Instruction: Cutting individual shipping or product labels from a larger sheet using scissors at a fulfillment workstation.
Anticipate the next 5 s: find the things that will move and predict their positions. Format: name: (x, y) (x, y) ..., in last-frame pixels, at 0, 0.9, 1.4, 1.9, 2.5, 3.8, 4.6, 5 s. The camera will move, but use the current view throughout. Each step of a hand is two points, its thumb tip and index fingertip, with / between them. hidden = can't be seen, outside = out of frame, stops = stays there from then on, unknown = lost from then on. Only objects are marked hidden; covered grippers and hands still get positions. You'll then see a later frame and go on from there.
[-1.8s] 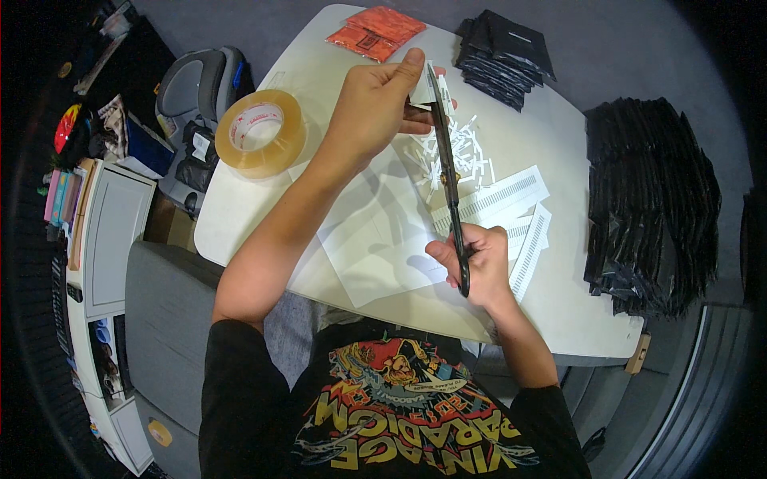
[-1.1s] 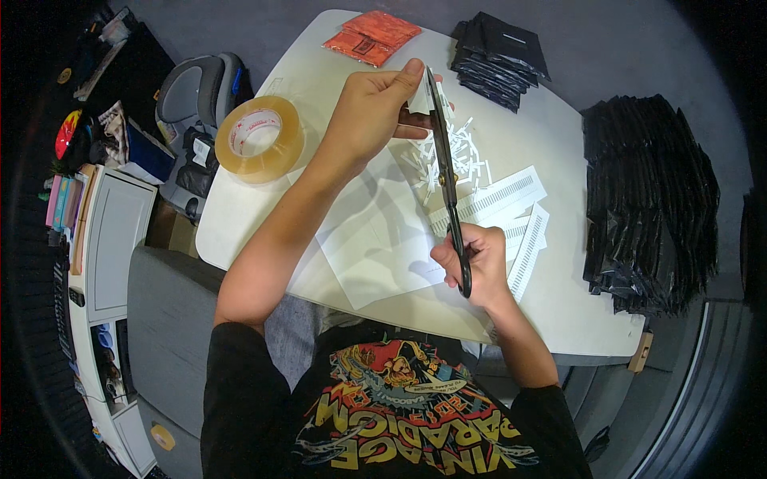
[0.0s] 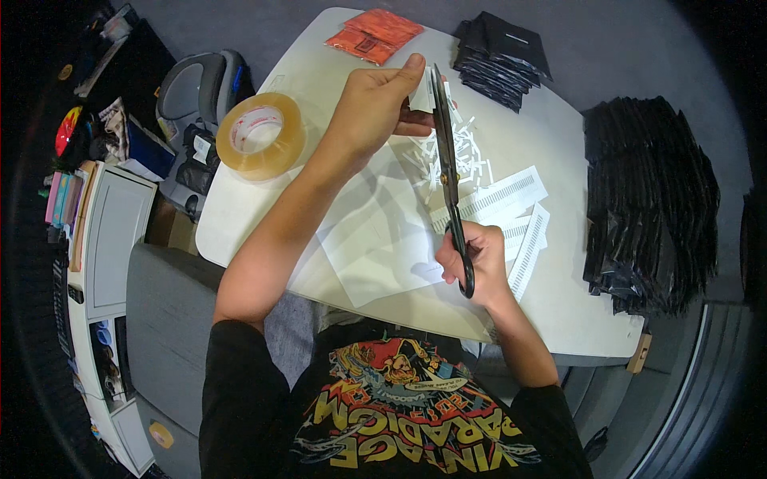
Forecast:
short white label strip: (422, 92) (421, 91) (424, 94) (422, 96) (420, 93) (440, 84) stops
left hand: (418, 56)/(438, 85) (419, 58)/(435, 92) (422, 59)/(437, 89) (422, 59)/(439, 85) (413, 56)/(435, 86) (439, 76)/(432, 99) (440, 74)/(430, 103) (435, 74)/(426, 109)

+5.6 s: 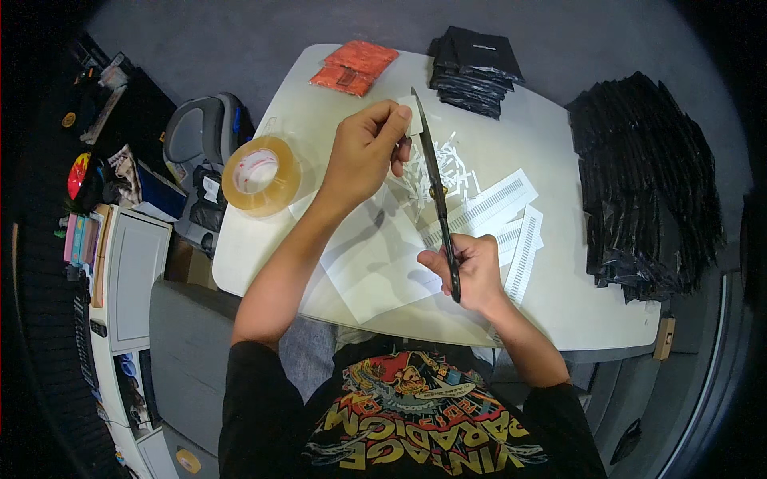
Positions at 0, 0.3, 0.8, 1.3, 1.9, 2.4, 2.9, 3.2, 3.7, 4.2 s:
large black scissors: (437, 193) (456, 184) (507, 157) (543, 157) (560, 170) (557, 177) (557, 181) (560, 186) (558, 174) (556, 171)
short white label strip: (411, 115) (391, 112) (279, 191) (278, 246) hidden hidden hidden hidden hidden hidden
left hand: (407, 109)/(406, 140) (388, 105)/(381, 131) (287, 194)/(271, 211) (271, 239)/(259, 220) (346, 175)/(364, 164) (392, 142)/(402, 135) (380, 131)/(393, 120) (373, 132)/(384, 120) (371, 132)/(380, 123) (389, 140)/(401, 127)
right hand: (418, 256)/(450, 273) (447, 227)/(455, 256) (471, 204)/(482, 235) (523, 196)/(543, 217) (548, 201)/(568, 215) (551, 211)/(570, 205) (555, 216)/(570, 215) (560, 224)/(572, 215) (573, 213)/(575, 195) (568, 204)/(571, 191)

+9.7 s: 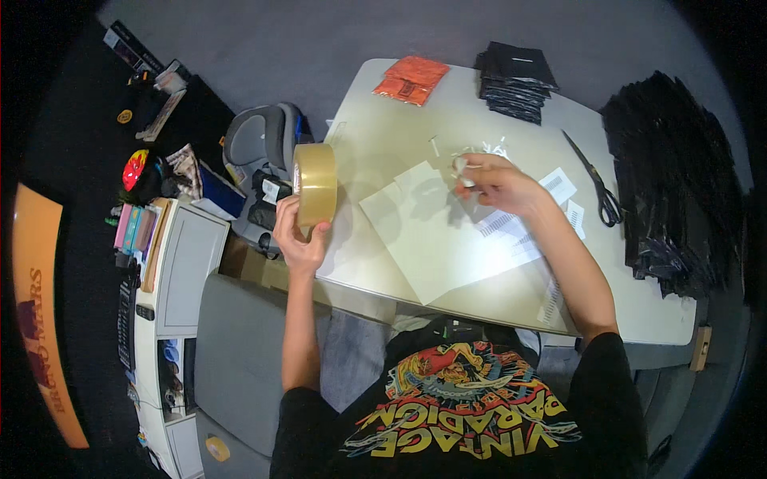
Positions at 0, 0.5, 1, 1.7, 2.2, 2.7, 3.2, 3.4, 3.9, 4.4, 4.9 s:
roll of clear packing tape: (314, 184) (407, 121) (408, 130) (413, 139) (333, 251) (313, 376) (281, 353) (281, 354) (280, 356) (285, 353) (287, 358)
left hand: (335, 219)/(309, 202) (378, 145)/(370, 131) (355, 121)/(374, 137) (373, 135)/(386, 145) (352, 266)/(322, 263) (304, 392)/(311, 366) (283, 349)/(279, 356) (278, 349)/(279, 359) (276, 349)/(279, 359) (282, 349)/(283, 362) (278, 348)/(280, 355)
right hand: (465, 171)/(453, 173) (593, 142)/(591, 140) (591, 137)/(595, 122) (460, 139)/(456, 141) (412, 182)/(422, 183) (338, 243)/(349, 241) (319, 251)/(325, 247) (317, 249)/(325, 244) (317, 252)/(324, 246) (316, 259)/(311, 252) (395, 231)/(386, 205)

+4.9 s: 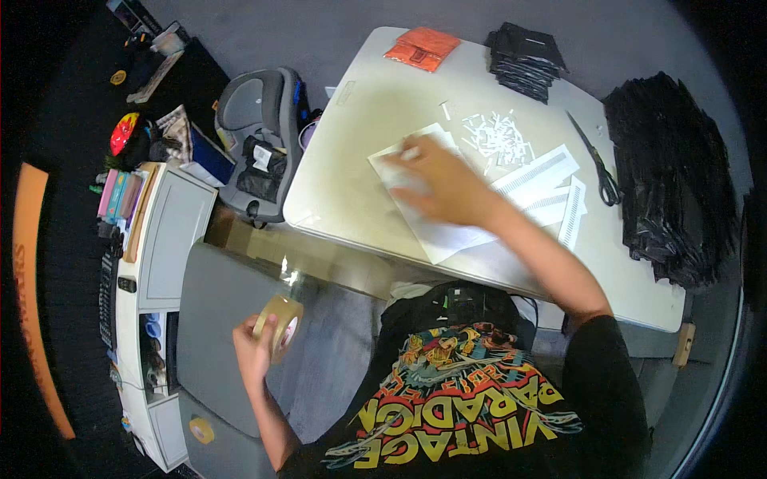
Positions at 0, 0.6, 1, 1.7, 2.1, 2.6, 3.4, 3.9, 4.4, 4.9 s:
large black scissors: (594, 156) (597, 158) (605, 158) (453, 195) (439, 167) (403, 243) (382, 259) (367, 255) stops
left hand: (270, 315)/(271, 325) (275, 317)/(275, 299) (277, 307)/(287, 288) (289, 300)/(291, 294) (284, 307)/(289, 297) (283, 291)/(289, 294) (286, 290)/(293, 294) (286, 291)/(293, 295) (286, 290)/(291, 294) (282, 303)/(289, 306)
right hand: (406, 188)/(398, 162) (609, 189)/(612, 179) (618, 185)/(612, 185) (448, 273)/(450, 255) (447, 225)/(464, 219) (456, 280)/(434, 282) (420, 299)/(443, 297) (387, 288)/(423, 288) (382, 287)/(420, 287) (392, 295)/(421, 289)

